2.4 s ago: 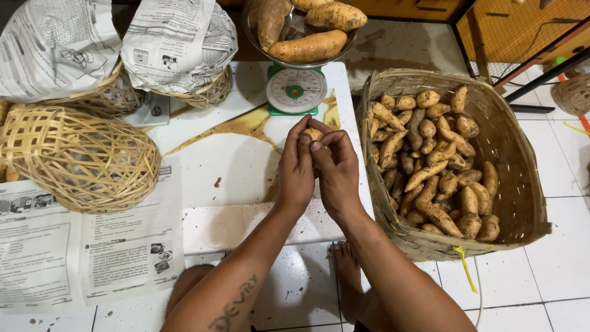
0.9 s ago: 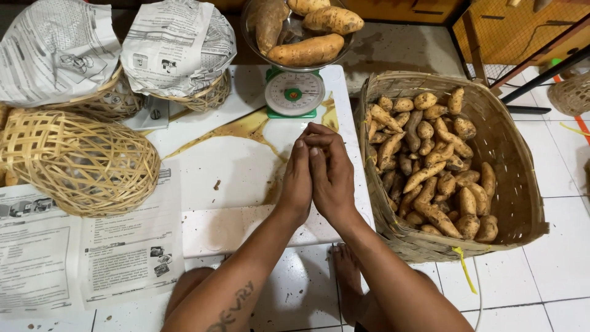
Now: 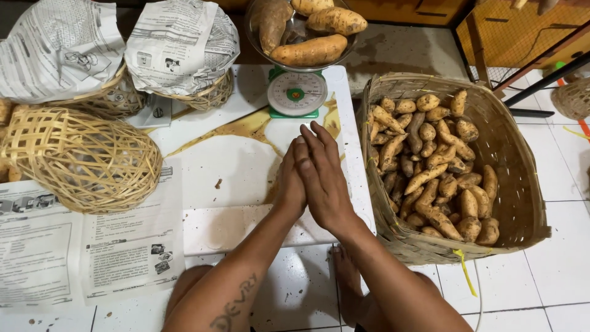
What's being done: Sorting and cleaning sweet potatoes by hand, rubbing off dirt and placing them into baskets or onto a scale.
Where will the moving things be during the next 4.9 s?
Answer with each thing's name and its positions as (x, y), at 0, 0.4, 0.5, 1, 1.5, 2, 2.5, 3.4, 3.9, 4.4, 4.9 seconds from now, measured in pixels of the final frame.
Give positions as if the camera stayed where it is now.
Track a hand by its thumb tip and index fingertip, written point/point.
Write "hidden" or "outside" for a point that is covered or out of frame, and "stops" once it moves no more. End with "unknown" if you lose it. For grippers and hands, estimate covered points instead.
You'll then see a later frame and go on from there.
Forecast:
small yellowish sweet potato: hidden hidden hidden (316, 143) (304, 149) (288, 153) hidden hidden (313, 147) (299, 144) (317, 146)
left hand: (303, 140)/(318, 151) (311, 144)/(319, 145) (300, 138)/(310, 143) (304, 139)/(308, 137) (288, 128)/(296, 134) (269, 132)/(288, 130) (309, 140)/(313, 144) (313, 145)/(316, 154) (299, 143)/(304, 144) (296, 139)/(297, 128) (300, 137)/(301, 112)
right hand: (306, 155)/(301, 126) (325, 144)/(312, 125) (310, 149)/(304, 125) (316, 146)/(310, 123) (303, 157)/(308, 140) (293, 169)/(285, 133) (315, 147)/(302, 125) (328, 149)/(311, 121) (320, 146)/(314, 119) (305, 153)/(306, 123) (320, 150)/(317, 128)

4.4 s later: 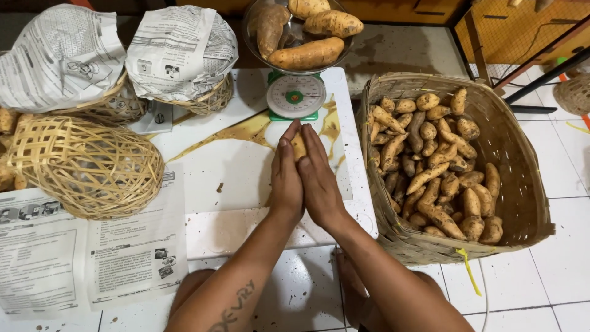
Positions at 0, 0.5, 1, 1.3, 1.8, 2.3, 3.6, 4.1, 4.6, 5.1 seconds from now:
small yellowish sweet potato: (299, 148) (317, 149) (330, 162) (329, 157) (318, 148) (307, 152) (298, 159) (300, 156) (306, 157) (305, 154)
left hand: (296, 142)/(297, 132) (300, 140)/(301, 116) (315, 148)/(336, 121) (312, 144)/(332, 120) (300, 139)/(321, 124) (289, 142)/(309, 121) (285, 145)/(307, 145) (288, 144)/(312, 138) (297, 146)/(320, 138) (302, 148)/(318, 133)
right hand: (304, 156)/(306, 126) (320, 153)/(317, 131) (346, 142)/(326, 147) (352, 139)/(331, 141) (316, 153)/(319, 138) (297, 161)/(310, 136) (293, 167)/(302, 148) (295, 167)/(307, 147) (299, 166)/(312, 146) (299, 165)/(312, 143)

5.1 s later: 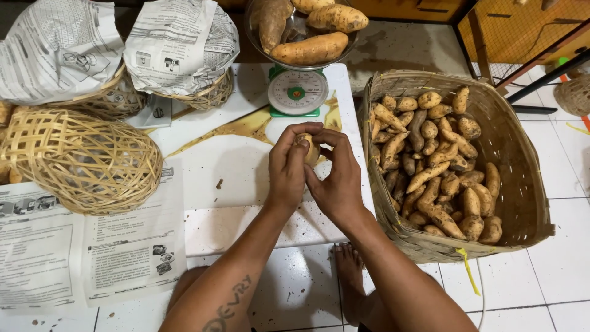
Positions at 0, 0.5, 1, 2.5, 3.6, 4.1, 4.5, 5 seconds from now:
left hand: (305, 143)/(321, 128) (294, 140)/(316, 138) (304, 142)/(322, 127) (315, 146)/(316, 122) (319, 150)/(329, 133) (319, 156)/(334, 141) (321, 154)/(330, 136) (318, 153)/(327, 136)
right hand: (302, 160)/(315, 138) (298, 162)/(307, 139) (305, 161)/(308, 133) (320, 150)/(323, 136) (334, 150)/(332, 147) (337, 153)/(335, 150) (337, 148)/(329, 143) (331, 150)/(327, 145)

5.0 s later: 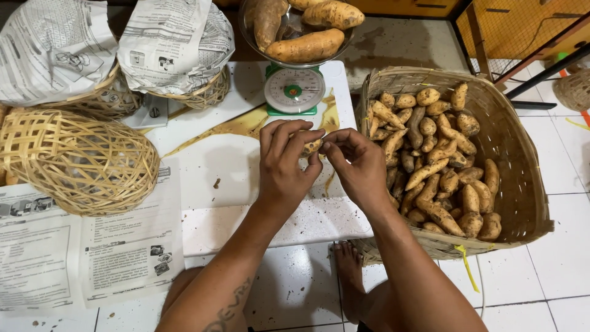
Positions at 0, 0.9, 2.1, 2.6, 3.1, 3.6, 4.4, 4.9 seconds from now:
small yellowish sweet potato: (311, 148) (314, 153) (312, 156) (311, 154) (307, 151) (305, 153) (303, 158) (302, 161)
left hand: (315, 150)/(323, 133) (315, 158)/(327, 143) (312, 164)/(325, 146) (315, 163)/(327, 143) (313, 161)/(322, 137) (309, 163)/(303, 138) (315, 169)/(302, 144) (313, 176)/(301, 151)
right hand: (327, 148)/(324, 143) (329, 153)/(327, 148) (324, 160)/(325, 152) (329, 155)/(327, 147) (329, 152)/(322, 144) (324, 156)/(320, 149) (331, 155)/(322, 150) (328, 162)/(321, 160)

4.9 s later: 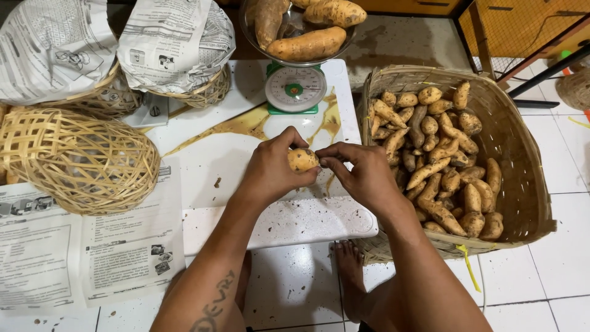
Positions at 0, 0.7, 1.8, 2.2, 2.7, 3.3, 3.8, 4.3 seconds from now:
left hand: (313, 175)/(301, 150) (314, 179)/(303, 154) (316, 161)/(302, 137) (316, 167)/(305, 143) (320, 160)/(307, 139) (320, 165)/(305, 142) (318, 166)/(308, 149) (320, 156)/(312, 146)
right hand: (328, 161)/(321, 159) (326, 169)/(324, 165) (330, 150)/(325, 146) (326, 152)/(325, 152) (341, 147)/(335, 150) (330, 151)/(326, 147) (327, 156)/(327, 156) (338, 154)/(333, 157)

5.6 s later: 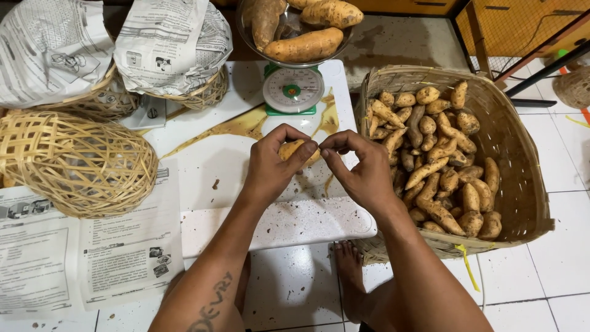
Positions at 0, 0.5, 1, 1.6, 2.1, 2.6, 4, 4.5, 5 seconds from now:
small yellowish sweet potato: (299, 151) (299, 157) (299, 151) (295, 144) (297, 145) (299, 145) (319, 157) (309, 150) (307, 179)
left hand: (313, 144)/(305, 143) (317, 151)/(308, 150) (318, 142)/(304, 144) (283, 124)/(294, 131) (287, 124)/(299, 128) (287, 127)/(300, 127) (326, 150)/(328, 144) (283, 138)/(294, 131) (303, 148)/(310, 158)
right hand: (324, 152)/(323, 147) (326, 159)/(325, 159) (328, 152)/(325, 150) (309, 155)/(315, 169) (315, 149)/(309, 149) (316, 150)/(311, 146) (327, 141)/(311, 145) (302, 156)/(306, 140) (310, 151)/(293, 129)

